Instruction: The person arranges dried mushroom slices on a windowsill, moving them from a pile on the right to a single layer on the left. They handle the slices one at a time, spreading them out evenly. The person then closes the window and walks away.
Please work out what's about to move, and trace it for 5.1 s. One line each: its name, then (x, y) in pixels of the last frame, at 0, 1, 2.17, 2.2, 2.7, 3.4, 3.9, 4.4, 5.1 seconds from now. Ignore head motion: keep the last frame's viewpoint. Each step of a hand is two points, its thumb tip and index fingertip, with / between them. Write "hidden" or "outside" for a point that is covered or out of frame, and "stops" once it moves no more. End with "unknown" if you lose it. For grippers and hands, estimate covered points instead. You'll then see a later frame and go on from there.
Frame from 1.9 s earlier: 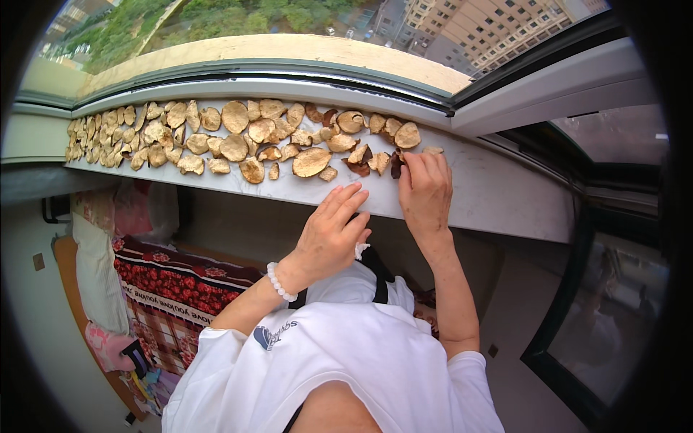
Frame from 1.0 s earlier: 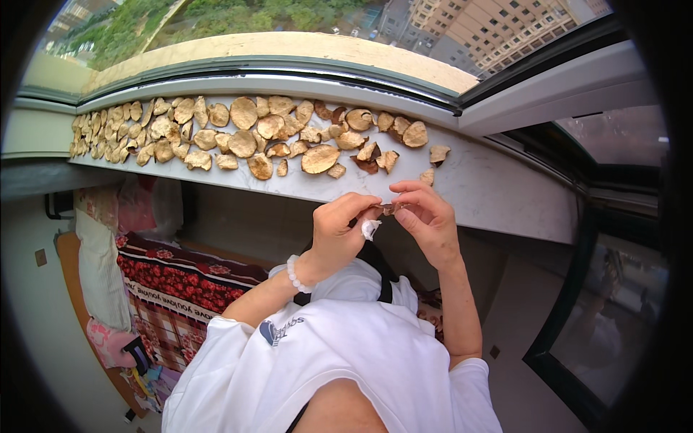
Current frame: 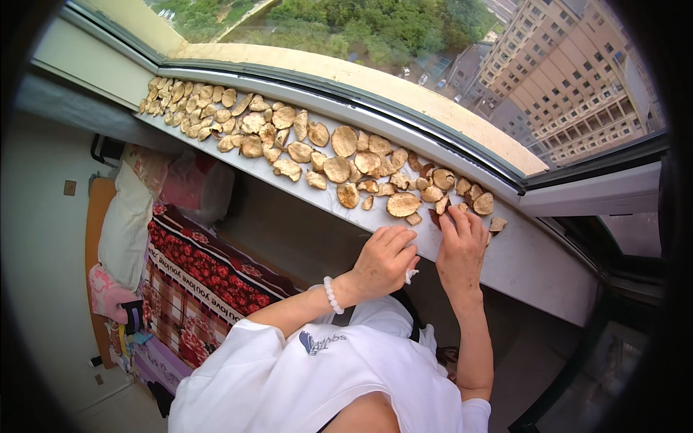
right hand: (446, 232)/(445, 217) (479, 350)/(485, 344) (528, 357)/(535, 349) (537, 349)/(545, 341) (569, 300)/(574, 289) (574, 311)/(577, 303) (575, 321)/(577, 314) (563, 338)/(557, 339) (520, 296)/(526, 288)

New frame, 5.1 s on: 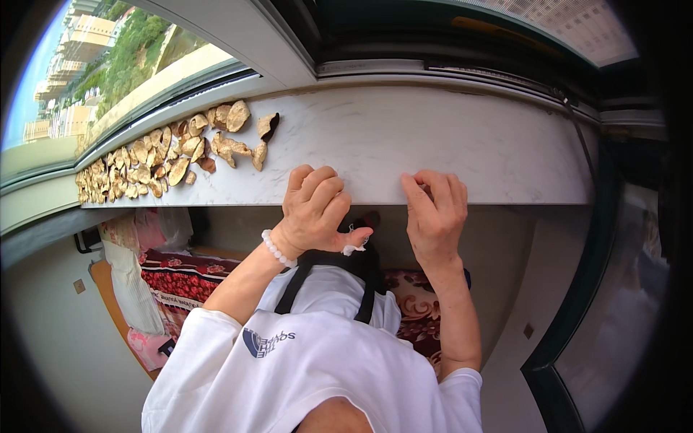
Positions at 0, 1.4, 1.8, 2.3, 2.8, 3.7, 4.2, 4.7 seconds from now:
hinged window sash with handle: (619, 303) (619, 303) (619, 303) (641, 310) (630, 349) hidden hidden outside
left hand: (373, 228)/(341, 200) (361, 223)/(336, 197) (362, 232)/(342, 204) (353, 233)/(339, 203) (357, 234)/(342, 200) (233, 379)/(336, 349) (231, 391)/(265, 343) outside/(249, 399)
right hand: (413, 191)/(408, 177) (487, 240)/(482, 240) (502, 341)/(496, 337) (550, 387)/(554, 380) (525, 394)/(524, 392) (480, 317)/(475, 311) (514, 242)/(506, 245) (548, 248)/(543, 251)

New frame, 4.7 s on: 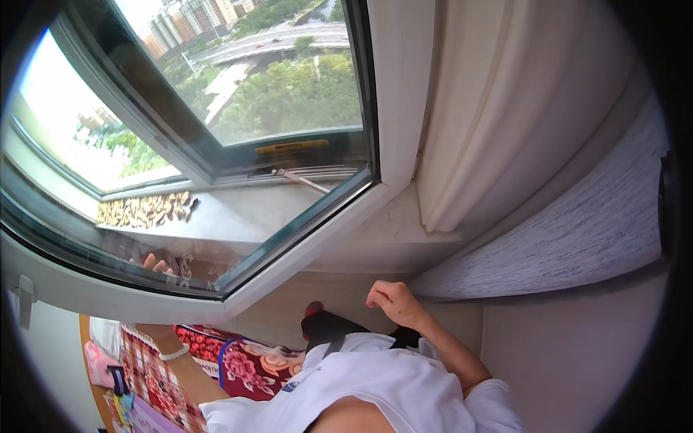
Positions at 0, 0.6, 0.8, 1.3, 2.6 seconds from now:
hinged window sash with handle: (206, 146) (210, 266) (213, 412) outside outside
left hand: (118, 302)/(130, 261) (204, 423)/(201, 376) (238, 432)/(229, 371) outside/(266, 405) outside
right hand: (369, 291)/(370, 297) (398, 338)/(402, 341) (421, 347)/(425, 352) (439, 363)/(446, 365) (381, 401)/(387, 401)

